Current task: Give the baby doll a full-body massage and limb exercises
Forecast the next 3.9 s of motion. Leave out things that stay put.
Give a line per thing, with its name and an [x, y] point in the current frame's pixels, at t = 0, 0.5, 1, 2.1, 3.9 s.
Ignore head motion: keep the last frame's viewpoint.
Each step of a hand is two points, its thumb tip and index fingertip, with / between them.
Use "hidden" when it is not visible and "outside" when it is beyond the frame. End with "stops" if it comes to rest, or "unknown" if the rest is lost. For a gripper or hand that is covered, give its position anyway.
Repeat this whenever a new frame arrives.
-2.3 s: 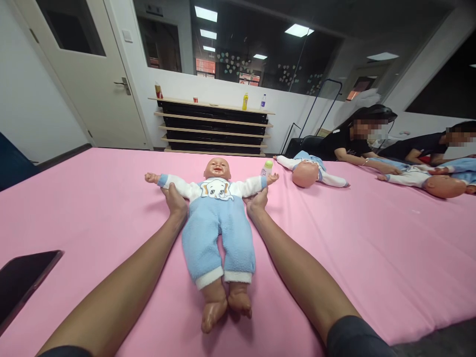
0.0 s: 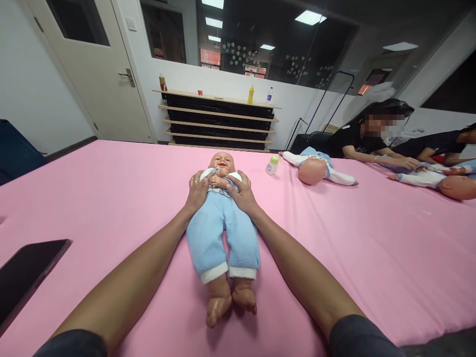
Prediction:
left hand: [205, 180]/[213, 172] [177, 177]/[169, 169] [193, 177]/[189, 165] [180, 176]/[174, 165] [196, 177]/[185, 161]

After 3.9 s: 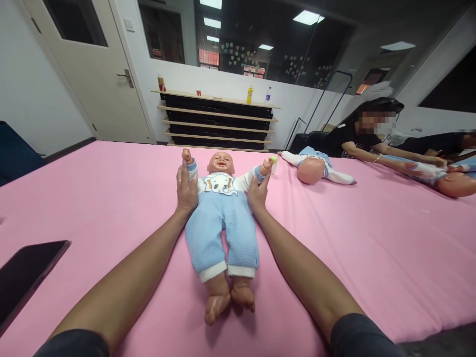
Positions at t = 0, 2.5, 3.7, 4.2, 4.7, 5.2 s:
left hand: [195, 177]/[185, 161] [206, 172]/[198, 171] [186, 214]/[180, 211] [184, 173]/[177, 173] [204, 163]/[197, 162] [203, 164]/[197, 163]
right hand: [259, 177]/[271, 169] [239, 171]/[243, 170] [253, 213]/[259, 210] [263, 177]/[265, 177] [242, 164]/[245, 163] [242, 166]/[244, 167]

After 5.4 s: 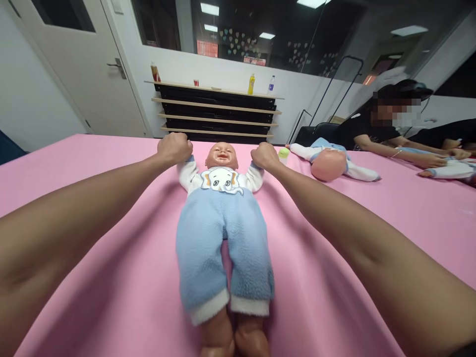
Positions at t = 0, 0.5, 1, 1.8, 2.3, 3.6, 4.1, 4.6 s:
left hand: [191, 144]/[185, 147] [174, 187]/[165, 186] [175, 220]/[170, 215] unknown
right hand: [257, 153]/[259, 155] [274, 187]/[279, 186] [269, 220]/[276, 215] [249, 159]/[252, 158] unknown

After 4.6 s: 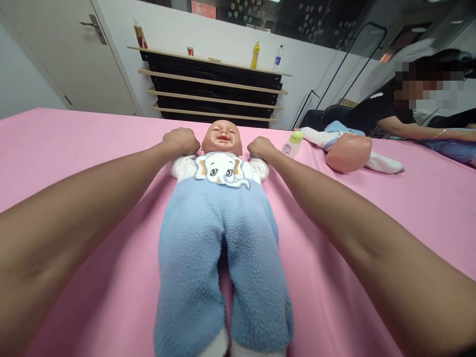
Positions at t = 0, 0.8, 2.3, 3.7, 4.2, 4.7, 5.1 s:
left hand: [197, 148]/[187, 145] [153, 207]/[147, 199] unknown
right hand: [251, 145]/[253, 147] [283, 207]/[290, 202] unknown

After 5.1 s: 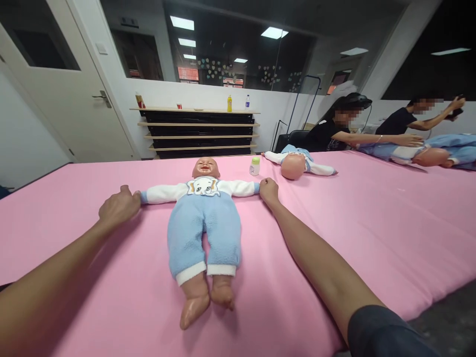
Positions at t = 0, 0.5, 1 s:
left hand: [143, 190]/[130, 191] [198, 327]/[200, 291] [173, 317]/[172, 279]

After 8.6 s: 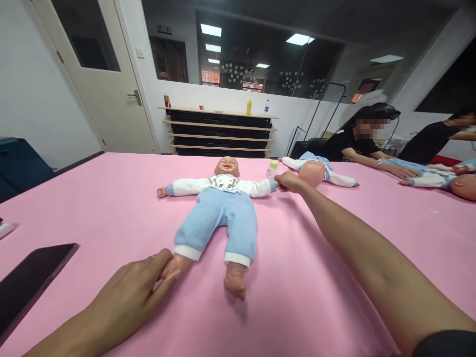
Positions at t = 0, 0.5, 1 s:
left hand: [179, 268]/[167, 276] [198, 227]/[184, 232] [228, 212]/[220, 215]
right hand: [275, 180]/[277, 183] [263, 167]/[267, 170] [236, 180]/[235, 178]

